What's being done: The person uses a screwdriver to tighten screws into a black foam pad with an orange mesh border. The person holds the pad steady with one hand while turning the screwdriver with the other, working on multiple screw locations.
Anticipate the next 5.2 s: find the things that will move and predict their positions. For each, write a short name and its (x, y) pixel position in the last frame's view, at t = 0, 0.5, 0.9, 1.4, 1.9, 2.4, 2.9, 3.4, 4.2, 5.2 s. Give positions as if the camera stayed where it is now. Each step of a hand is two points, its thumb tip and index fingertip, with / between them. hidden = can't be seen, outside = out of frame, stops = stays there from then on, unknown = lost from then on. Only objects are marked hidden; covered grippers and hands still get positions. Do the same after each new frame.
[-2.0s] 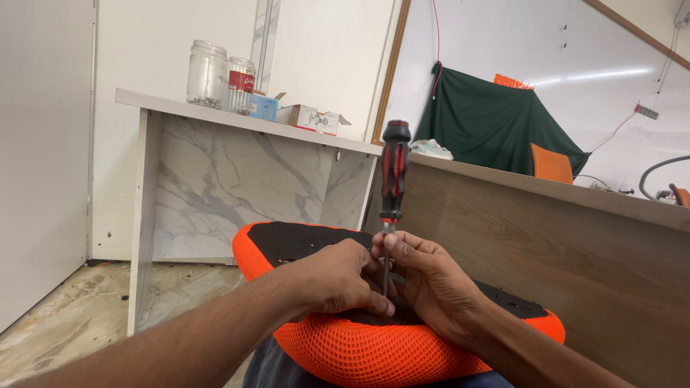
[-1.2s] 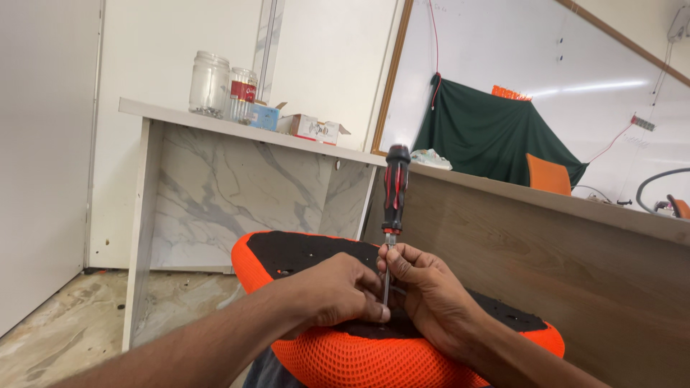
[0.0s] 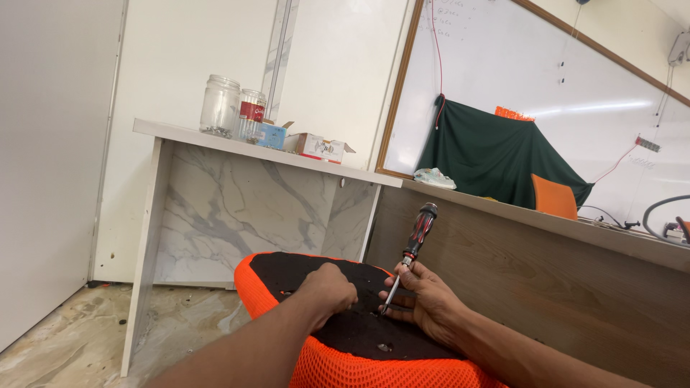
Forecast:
red and black screwdriver: (409, 257) (399, 251) (392, 248) (393, 245) (398, 251) (392, 249) (395, 248) (388, 246) (381, 246) (381, 245)
left hand: (351, 297)/(350, 300) (370, 302)/(352, 285) (376, 313)/(367, 296) (371, 316)/(369, 300) (356, 295)/(365, 293) (375, 311)/(374, 295) (377, 308)/(371, 297) (376, 310)/(364, 292) (372, 303)/(368, 292) (380, 313)/(375, 301)
right hand: (401, 266)/(397, 272) (391, 263)/(387, 268) (382, 274)/(381, 270) (381, 272)/(383, 267) (384, 273)/(387, 272) (385, 274)/(378, 276) (385, 273)/(384, 278) (379, 273)/(377, 278) (376, 276)/(369, 281) (475, 324)/(483, 338)

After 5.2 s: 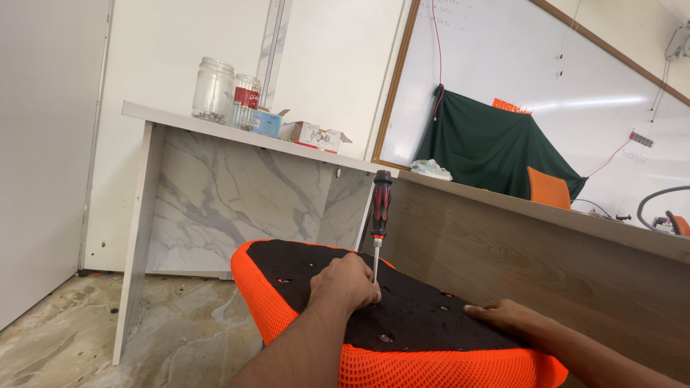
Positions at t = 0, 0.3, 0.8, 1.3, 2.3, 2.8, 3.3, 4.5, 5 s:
red and black screwdriver: (378, 232) (372, 231) (374, 238) (390, 241) (356, 283) (413, 246) (419, 271) (427, 246) (427, 241)
black seat pad with orange mesh border: (383, 318) (384, 318) (396, 326) (394, 331) (397, 327) (375, 311) (364, 303) (367, 308) (376, 313)
left hand: (376, 300)/(371, 288) (373, 299)/(369, 287) (377, 311)/(377, 304) (383, 306)/(380, 293) (320, 294)/(313, 317) (348, 332)/(340, 337) (323, 344)/(297, 346) (391, 300)/(394, 302) (398, 297)/(401, 305)
right hand: (471, 312)/(478, 325) (501, 325)/(510, 340) (525, 340)/(534, 352) (385, 267)/(381, 289) (372, 293)/(390, 313) (421, 261)/(418, 274) (430, 279)/(424, 288) (411, 268)/(405, 270) (411, 264)/(410, 272)

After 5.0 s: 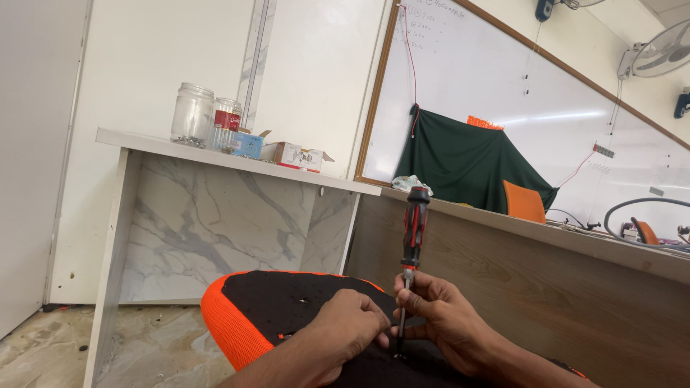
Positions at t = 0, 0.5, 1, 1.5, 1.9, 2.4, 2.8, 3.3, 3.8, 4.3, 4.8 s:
red and black screwdriver: (410, 264) (401, 264) (401, 265) (405, 268) (403, 265) (395, 267) (406, 267) stops
black seat pad with orange mesh border: (361, 341) (362, 339) (368, 351) stops
left hand: (383, 322)/(386, 330) (398, 350)/(396, 337) (406, 352)/(388, 335) (406, 360)/(393, 343) (406, 357)/(396, 341) (409, 362)/(398, 342) (409, 363)/(386, 340) (405, 364)/(387, 345) (407, 364)/(390, 348) (406, 357)/(393, 344) (406, 354)/(402, 338)
right hand: (395, 288)/(394, 295) (394, 294)/(386, 289) (395, 302)/(392, 298) (394, 303)/(394, 304) (398, 301)/(394, 299) (397, 301)/(396, 294) (395, 294)/(395, 295) stops

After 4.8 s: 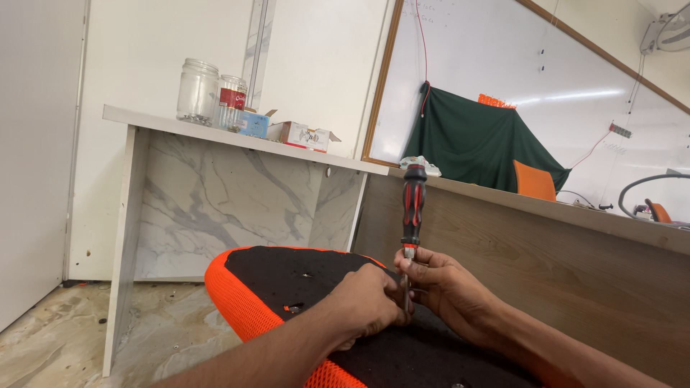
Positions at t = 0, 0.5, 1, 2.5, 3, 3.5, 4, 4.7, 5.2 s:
black seat pad with orange mesh border: (370, 323) (369, 323) (369, 323) (370, 324) (364, 309) (362, 308) (365, 308) (364, 312) (366, 318)
left hand: (409, 323)/(405, 309) (407, 325)/(402, 313) (409, 323)/(399, 307) (408, 328)/(398, 313) (402, 325)/(396, 312) (403, 324)/(397, 311) (406, 325)/(394, 311) (404, 328)/(395, 317) (410, 326)/(391, 312)

